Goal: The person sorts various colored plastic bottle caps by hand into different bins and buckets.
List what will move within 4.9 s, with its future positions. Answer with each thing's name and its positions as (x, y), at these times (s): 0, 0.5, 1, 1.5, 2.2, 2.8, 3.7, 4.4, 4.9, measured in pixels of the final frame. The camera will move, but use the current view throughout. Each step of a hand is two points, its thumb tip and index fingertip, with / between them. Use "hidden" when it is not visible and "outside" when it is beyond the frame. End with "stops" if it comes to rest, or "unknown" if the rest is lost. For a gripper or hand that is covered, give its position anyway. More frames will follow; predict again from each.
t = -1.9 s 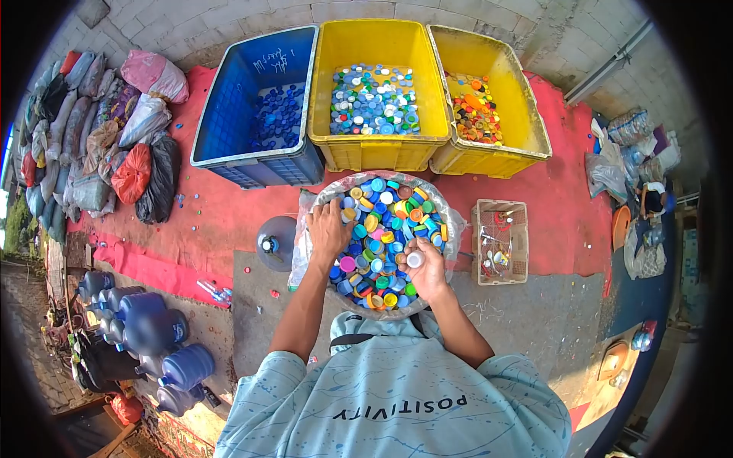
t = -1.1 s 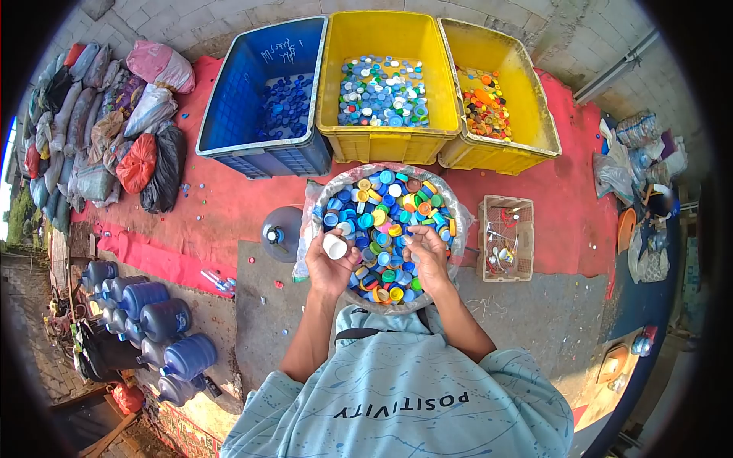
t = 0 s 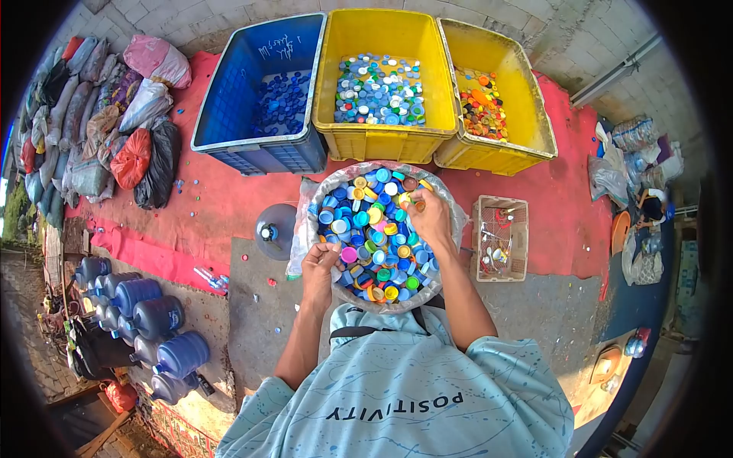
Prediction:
bunch of white bottle caps: hidden hidden hidden hidden (387, 259) (419, 258) (409, 256) (415, 182) hidden
bunch of white bottle caps: hidden (336, 264) (346, 246) (385, 247) hidden hidden (341, 237) (376, 182) hidden
left hand: (336, 244)/(337, 250) (333, 246)/(338, 251) (349, 243)/(350, 245) (385, 247)/(385, 261) (377, 248)/(384, 264) (329, 248)/(331, 238) (344, 245)/(339, 243) (352, 155)/(379, 154) (327, 189)/(337, 197)
right hand: (409, 203)/(416, 196) (386, 191)/(399, 179) (384, 201)/(390, 190) (384, 261)/(386, 242) (382, 271)/(389, 251) (421, 240)/(417, 237) (417, 238)/(404, 238) (435, 186)/(417, 171) (446, 224)/(449, 202)

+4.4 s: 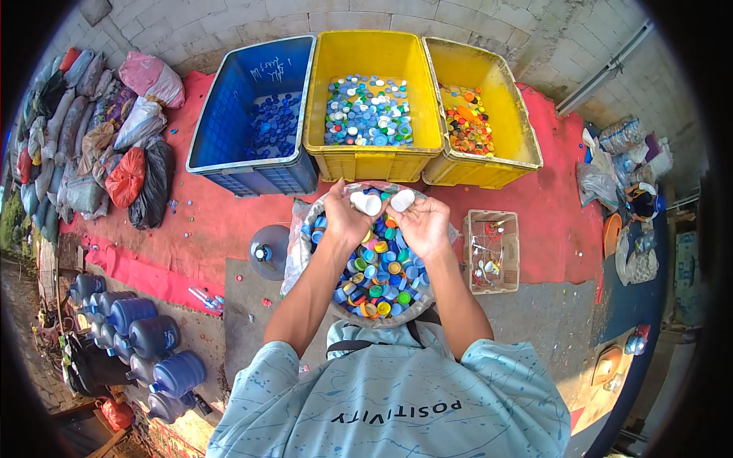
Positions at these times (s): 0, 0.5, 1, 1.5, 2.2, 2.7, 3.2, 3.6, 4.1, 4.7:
left hand: (341, 178)/(368, 175) (319, 210)/(328, 217) (321, 255)/(330, 264) (338, 266)/(341, 266) (357, 279)/(344, 254) (357, 271)/(339, 251) (323, 247)/(311, 228) (326, 246)/(317, 231) (328, 244)/(317, 237) (335, 262)/(337, 261)
right hand: (421, 204)/(404, 191) (434, 239)/(436, 218) (428, 246)/(426, 248) (383, 272)/(388, 259) (406, 256)/(401, 246) (424, 253)/(414, 256) (420, 254)/(413, 255) (425, 253)/(415, 254) (396, 262)/(400, 254) (392, 257)/(400, 252)

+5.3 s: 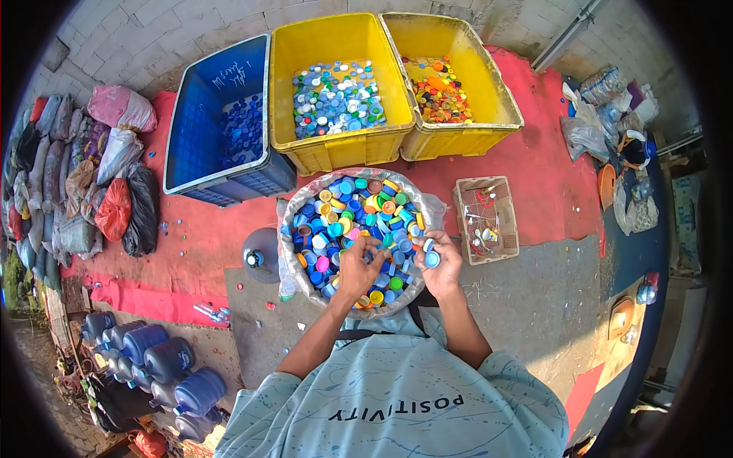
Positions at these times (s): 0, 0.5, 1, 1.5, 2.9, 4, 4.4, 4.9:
bunch of light blue bottle caps: (431, 255) (456, 260) (447, 265) hidden hidden hidden hidden hidden
bunch of light blue bottle caps: hidden hidden (394, 230) (357, 269) hidden hidden hidden hidden
left hand: (386, 255)/(376, 245) (417, 237)/(420, 214) (404, 231)/(399, 223) (345, 250)/(361, 249) (267, 110)/(306, 105) (311, 249)/(308, 227) (326, 247)/(313, 234) (320, 251)/(313, 244)
right hand: (437, 243)/(430, 234) (467, 252)/(462, 241) (450, 249)/(446, 245) (402, 253)/(411, 241) (401, 117)/(384, 102) (386, 252)/(384, 237) (381, 257)/(379, 241) (387, 251)/(385, 237)

